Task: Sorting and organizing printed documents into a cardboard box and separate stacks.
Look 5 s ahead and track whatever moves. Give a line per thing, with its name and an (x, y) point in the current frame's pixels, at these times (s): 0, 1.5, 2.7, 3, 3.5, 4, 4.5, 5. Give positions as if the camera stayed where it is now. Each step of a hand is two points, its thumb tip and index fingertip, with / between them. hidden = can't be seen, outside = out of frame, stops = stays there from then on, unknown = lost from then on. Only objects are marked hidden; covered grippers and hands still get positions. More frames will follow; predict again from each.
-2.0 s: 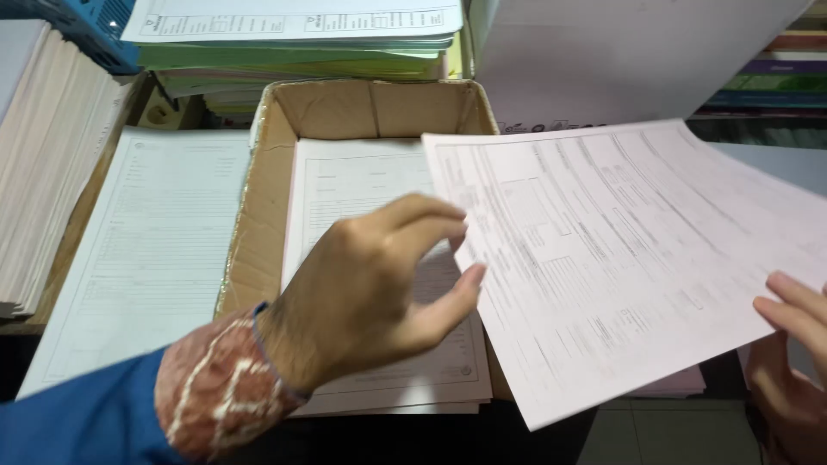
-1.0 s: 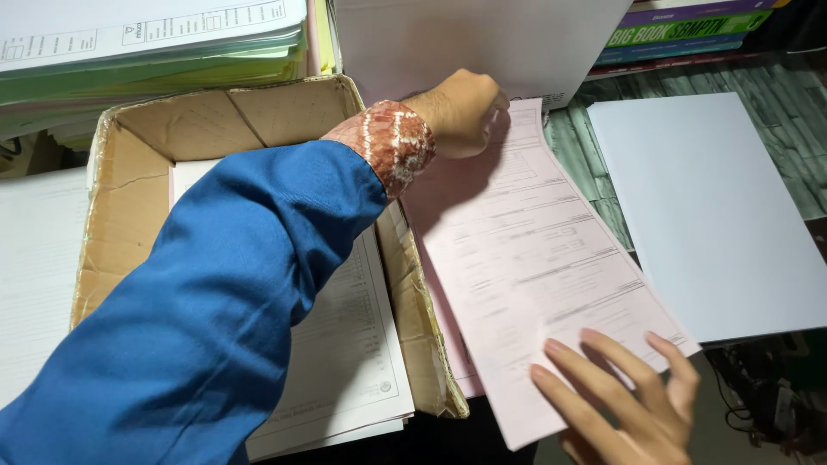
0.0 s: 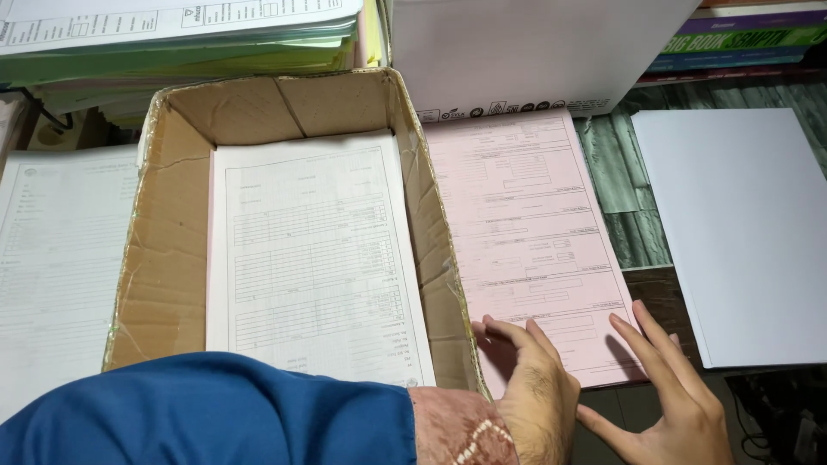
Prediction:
pink sheet with faint sectioned form: (527, 245) (504, 291) (504, 291) (504, 291) (504, 291) hidden hidden hidden
white sheet with faint report form: (317, 269) (317, 269) (375, 291) (368, 257) (124, 271) (25, 358) outside (87, 311)
left hand: (528, 367)/(541, 330) (412, 442)/(384, 366) unknown
right hand: (577, 405)/(617, 319) (489, 195)/(484, 147) (384, 198)/(353, 197) (504, 184)/(483, 181) (242, 388)/(214, 359) outside outside outside

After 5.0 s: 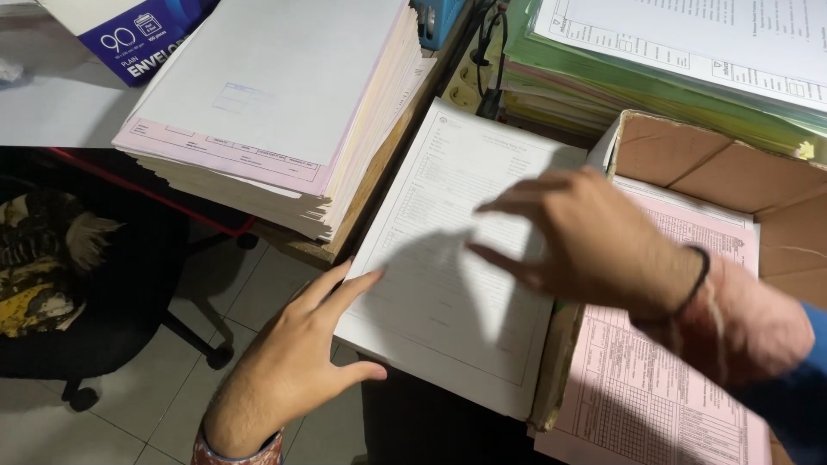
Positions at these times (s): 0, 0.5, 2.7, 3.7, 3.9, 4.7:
white sheet with faint report form: (459, 258) (461, 247) (461, 238) stops
pink sheet with dense grid form: (659, 355) (659, 355) outside outside outside outside
left hand: (383, 374)/(381, 273) (384, 366)/(380, 282) outside outside outside outside
right hand: (472, 251)/(472, 219) (502, 146)/(510, 129) unknown

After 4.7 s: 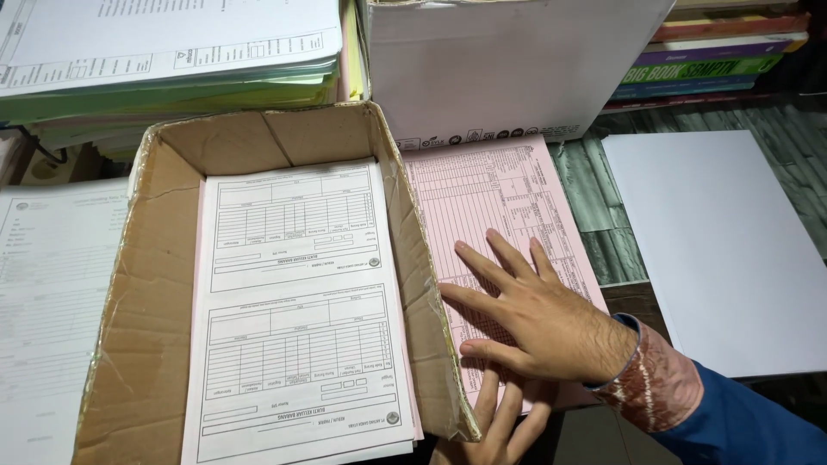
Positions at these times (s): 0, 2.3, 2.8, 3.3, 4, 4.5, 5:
white sheet with two receipt tables: (297, 307) (297, 307) (296, 294) (249, 299) (204, 326) (248, 378) outside
left hand: (530, 402)/(548, 383) (360, 433)/(297, 321) (335, 406)/(324, 348) (262, 413)/(275, 424) (193, 452)/(222, 451) outside outside

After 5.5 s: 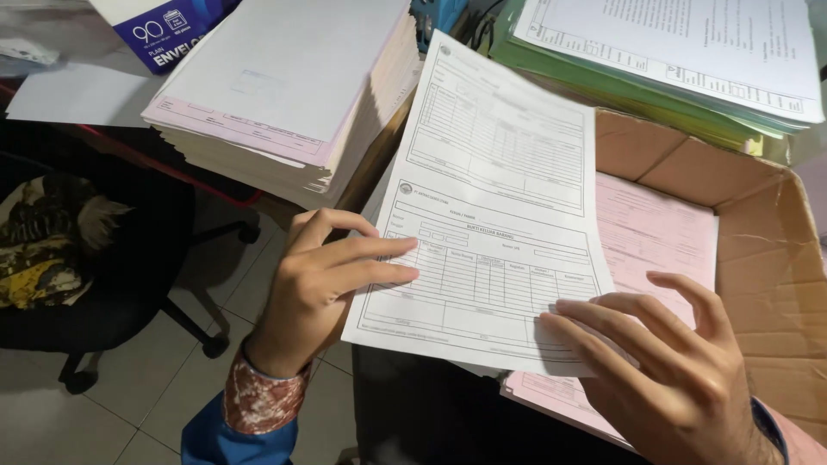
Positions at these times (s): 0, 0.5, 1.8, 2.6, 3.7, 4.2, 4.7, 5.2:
white sheet with two receipt tables: (494, 213) (453, 203) (455, 216) (466, 220) stops
pink sheet with faint sectioned form: (653, 258) (653, 258) (653, 258) (653, 258) (723, 311) outside outside outside
left hand: (390, 261)/(417, 270) (361, 325)/(377, 213) (367, 335)/(394, 197) (459, 343)/(478, 211) (663, 413)/(697, 412) outside outside outside
right hand: (590, 333)/(557, 320) (470, 321)/(437, 284) (503, 141)/(510, 110) (594, 197)/(580, 155) (826, 389)/(771, 312) outside unknown

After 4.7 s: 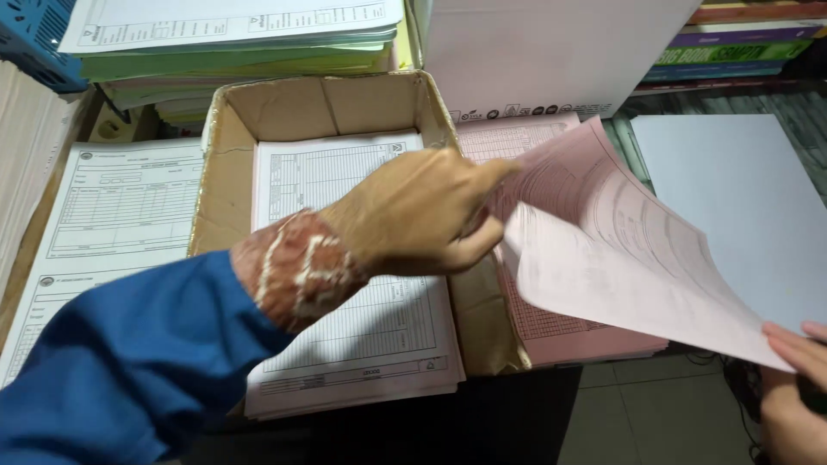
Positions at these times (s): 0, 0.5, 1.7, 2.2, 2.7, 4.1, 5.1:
pink sheet with faint sectioned form: (614, 252) (585, 226) (556, 231) (549, 235) stops
white lined form with TOP logo: (355, 304) (355, 304) (355, 304) (355, 304) (355, 304) (300, 262) (5, 324)
left hand: (494, 216)/(520, 169) (587, 352)/(595, 256) (584, 385)/(573, 336) (547, 395)/(553, 367) unknown

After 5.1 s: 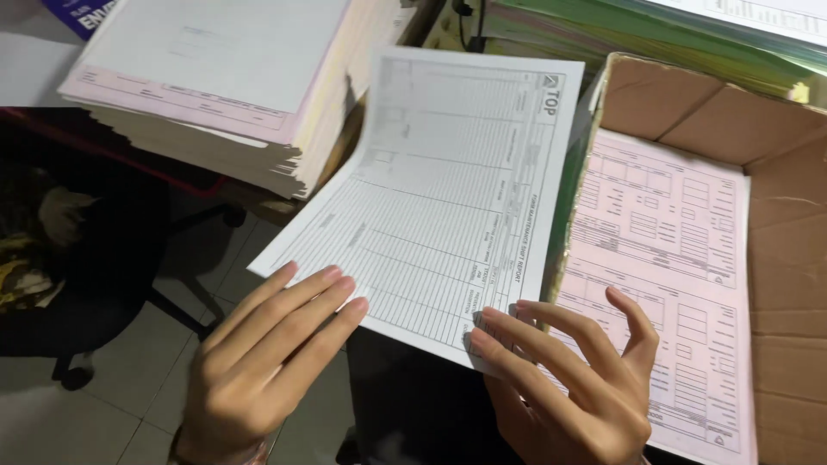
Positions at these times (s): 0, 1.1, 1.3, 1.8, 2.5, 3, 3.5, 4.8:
white lined form with TOP logo: (439, 213) (458, 201) stops
pale pink docket form: (659, 284) (659, 284) (675, 281) (685, 291) outside outside outside outside
right hand: (483, 338)/(470, 338) (657, 459)/(677, 404) (700, 460)/(694, 429) (699, 444)/(717, 412) outside outside outside outside

